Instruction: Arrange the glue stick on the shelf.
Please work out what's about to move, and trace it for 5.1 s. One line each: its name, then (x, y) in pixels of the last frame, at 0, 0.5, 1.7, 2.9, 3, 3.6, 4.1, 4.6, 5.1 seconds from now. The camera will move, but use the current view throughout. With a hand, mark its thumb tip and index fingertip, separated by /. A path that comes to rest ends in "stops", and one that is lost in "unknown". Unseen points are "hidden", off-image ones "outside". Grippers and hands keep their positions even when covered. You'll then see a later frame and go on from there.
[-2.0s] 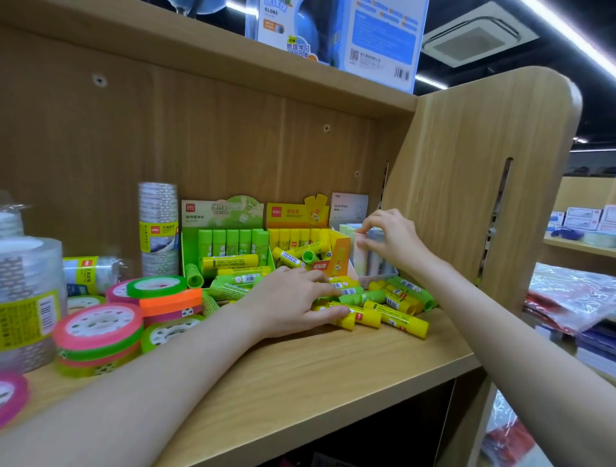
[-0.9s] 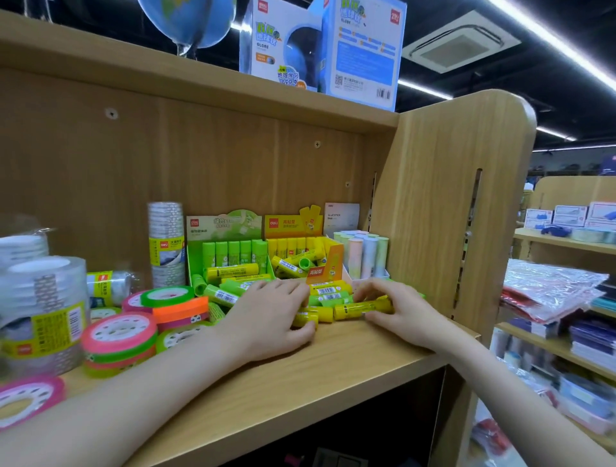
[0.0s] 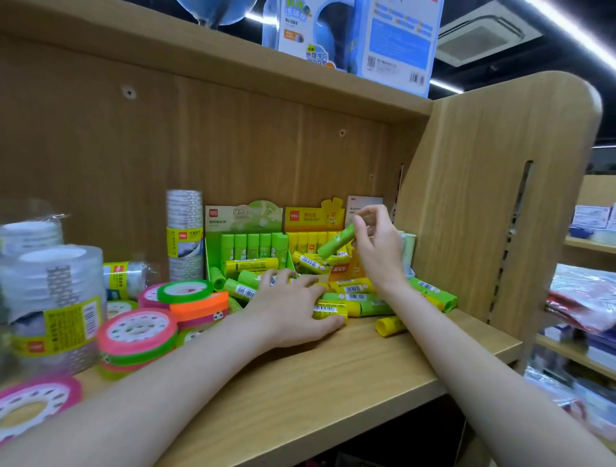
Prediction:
green glue stick: (337, 242) (363, 298) stops
yellow glue stick: (310, 262) (310, 262) (310, 262) (337, 202) (345, 203) (331, 237) (334, 241) hidden hidden
yellow glue stick: hidden hidden hidden hidden hidden hidden hidden (317, 236) (339, 224)
left hand: (344, 315)/(328, 279) (340, 307)/(329, 272) (333, 305)/(294, 250) (333, 297)/(318, 273) (332, 297)/(319, 268) (332, 296)/(322, 269) (332, 297)/(324, 271) (332, 299)/(319, 266) (334, 298)/(324, 273)
right hand: (358, 215)/(355, 216) (321, 246)/(317, 246) (334, 212)/(334, 200) (337, 217)/(350, 223) (338, 214)/(350, 216) (325, 242)/(328, 222) (338, 235)/(336, 227) (314, 233)/(313, 225) (336, 220)/(334, 195)

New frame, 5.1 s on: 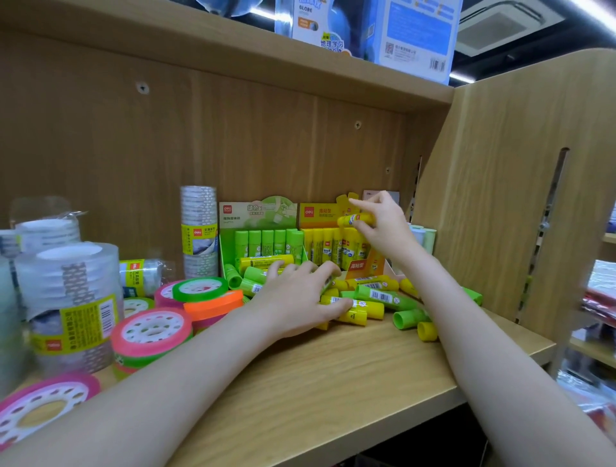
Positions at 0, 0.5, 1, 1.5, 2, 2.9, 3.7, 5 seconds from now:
yellow glue stick: (427, 331) (427, 331) (427, 331) (427, 331) (427, 331) (448, 334) (377, 222) hidden
yellow glue stick: (355, 220) (348, 239) (346, 241) (354, 243) (360, 245) hidden hidden hidden
left hand: (352, 296)/(341, 270) (352, 296)/(341, 270) (354, 298)/(339, 272) (353, 297)/(339, 271) (353, 298)/(338, 271) (360, 302)/(343, 263) (366, 314)/(358, 276) (357, 303)/(332, 254)
right hand: (352, 215)/(350, 190) (337, 238)/(348, 221) (343, 229)/(342, 228) (368, 232)/(346, 226) (364, 225)/(356, 227) (424, 329)/(418, 315) (355, 228)/(371, 207) (367, 265)/(348, 268)

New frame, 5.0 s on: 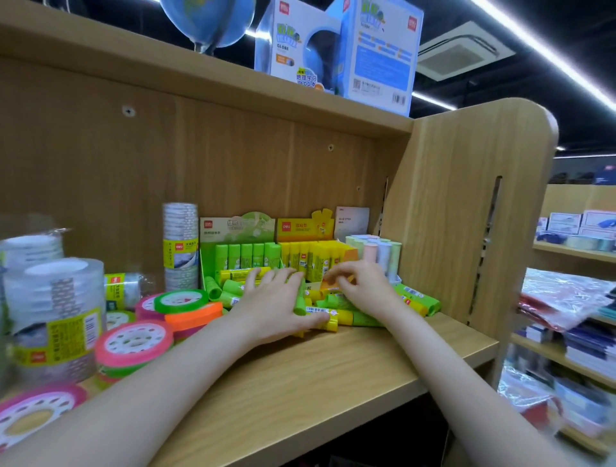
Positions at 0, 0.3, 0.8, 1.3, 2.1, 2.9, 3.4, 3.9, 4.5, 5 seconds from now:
yellow glue stick: (325, 293) (338, 292) (349, 285) (318, 251) (319, 263) hidden hidden hidden hidden hidden
yellow glue stick: hidden hidden hidden (337, 292) (337, 292) (342, 240) (323, 254) (325, 258) hidden hidden
yellow glue stick: hidden hidden hidden hidden (374, 306) (374, 306) (374, 306) (374, 306) (374, 306) (365, 291)
green glue stick: (367, 319) (367, 319) (367, 319) (367, 319) (367, 319) (367, 319) (367, 319) (367, 319) (398, 318) (364, 302)
left hand: (329, 311)/(307, 267) (333, 315)/(344, 291) (335, 321)/(316, 299) stops
right hand: (339, 277)/(322, 279) (361, 288)/(339, 284) (350, 276)/(349, 269) (309, 246)/(321, 232) (346, 235)/(328, 229) (341, 242)/(342, 237) (308, 251)/(316, 243) (324, 227)/(322, 230) (391, 323)/(392, 303) (369, 299)/(380, 292)

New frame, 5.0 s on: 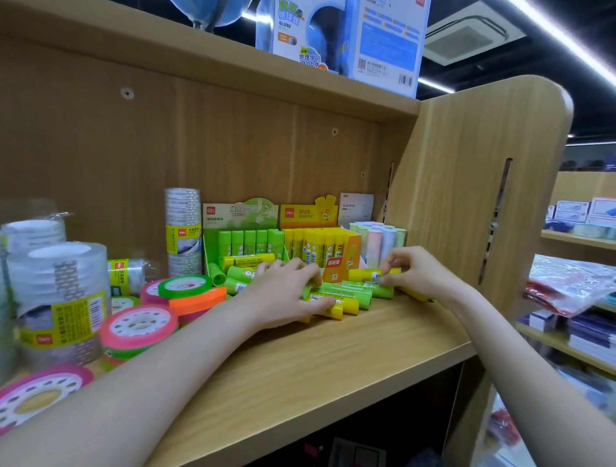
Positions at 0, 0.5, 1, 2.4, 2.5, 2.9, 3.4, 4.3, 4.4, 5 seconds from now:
yellow glue stick: (371, 275) (347, 208) (335, 282) (347, 226) (345, 217) (341, 243) hidden hidden hidden hidden
yellow glue stick: (414, 292) (414, 292) (414, 292) (414, 292) (414, 292) (409, 289) (405, 286) (339, 236) (341, 235) hidden
left hand: (335, 299)/(318, 284) (336, 299)/(319, 284) (333, 299)/(316, 284) (334, 298)/(323, 273) (334, 298)/(323, 273) (334, 297)/(322, 276) (334, 297)/(324, 275) (334, 298)/(323, 273) (333, 296)/(321, 274) (331, 297)/(298, 267)
right hand: (374, 285)/(384, 277) (350, 210)/(360, 192) (326, 246)/(312, 247) (348, 203)/(353, 204) (348, 196)/(352, 198) (343, 232)/(345, 233) (401, 288)/(397, 274) (325, 234)/(336, 228) (327, 233)/(335, 234) (344, 284)/(343, 283)

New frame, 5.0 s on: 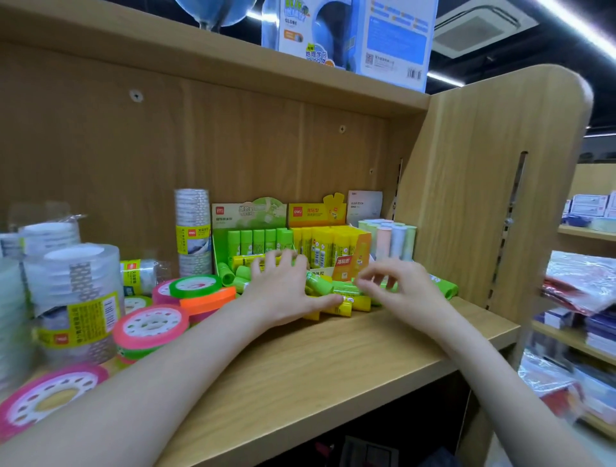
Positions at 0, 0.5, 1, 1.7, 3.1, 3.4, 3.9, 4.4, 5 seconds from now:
yellow glue stick: (352, 300) (383, 254) (335, 244) hidden hidden hidden hidden hidden hidden
yellow glue stick: hidden hidden hidden (328, 303) (328, 303) (333, 290) (316, 244) (328, 243) (316, 249)
left hand: (341, 296)/(307, 266) (340, 295)/(329, 281) (339, 296)/(320, 272) (294, 266)/(280, 248) (290, 267)/(282, 256) stops
right hand: (354, 283)/(353, 282) (390, 235)/(388, 226) (324, 235)/(332, 231) (316, 275)/(309, 271) (325, 243)/(321, 234) (343, 293)/(336, 280) (312, 233)/(314, 219) (321, 239)/(324, 230) (312, 231)/(313, 223)

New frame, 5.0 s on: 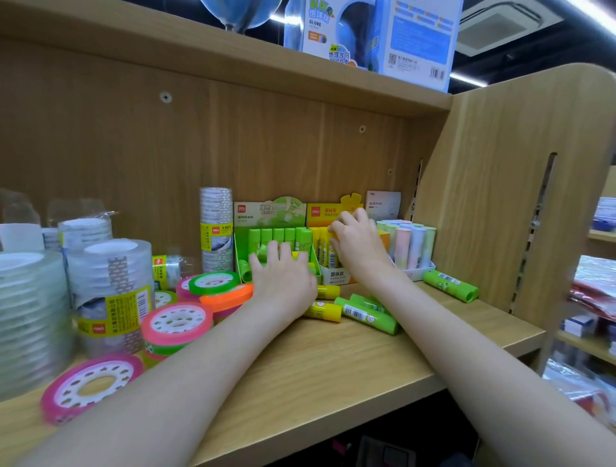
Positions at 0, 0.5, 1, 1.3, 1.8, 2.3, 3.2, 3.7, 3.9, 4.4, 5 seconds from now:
yellow glue stick: (328, 292) (328, 292) (328, 292) (328, 292) (355, 237) (346, 247) hidden hidden hidden hidden hidden
yellow glue stick: (323, 311) (323, 311) (323, 311) (323, 311) (323, 311) (323, 311) (326, 238) (334, 245) hidden hidden hidden
yellow glue stick: (295, 256) (295, 256) (295, 256) (295, 256) (295, 256) (295, 256) (295, 256) (295, 256) (297, 252) (300, 228) (319, 245)
green glue stick: (367, 316) (367, 316) (385, 286) (359, 289) stops
left hand: (309, 266)/(301, 254) (308, 264)/(302, 252) (307, 266)/(301, 255) (307, 264)/(301, 253) (308, 264)/(301, 255) (308, 265)/(300, 255) (305, 264)/(298, 255) (296, 263)/(285, 246) (287, 265)/(278, 244) (283, 265)/(273, 231) (288, 264)/(282, 245)
right hand: (332, 231)/(332, 223) (330, 265)/(337, 255) (379, 293)/(370, 292) (348, 282)/(343, 274) (353, 229)/(353, 220) (343, 244)/(344, 223) (322, 229)/(325, 216) (330, 228)/(321, 209) (318, 254)/(298, 242) (313, 231)/(311, 219) (325, 236)/(324, 228)

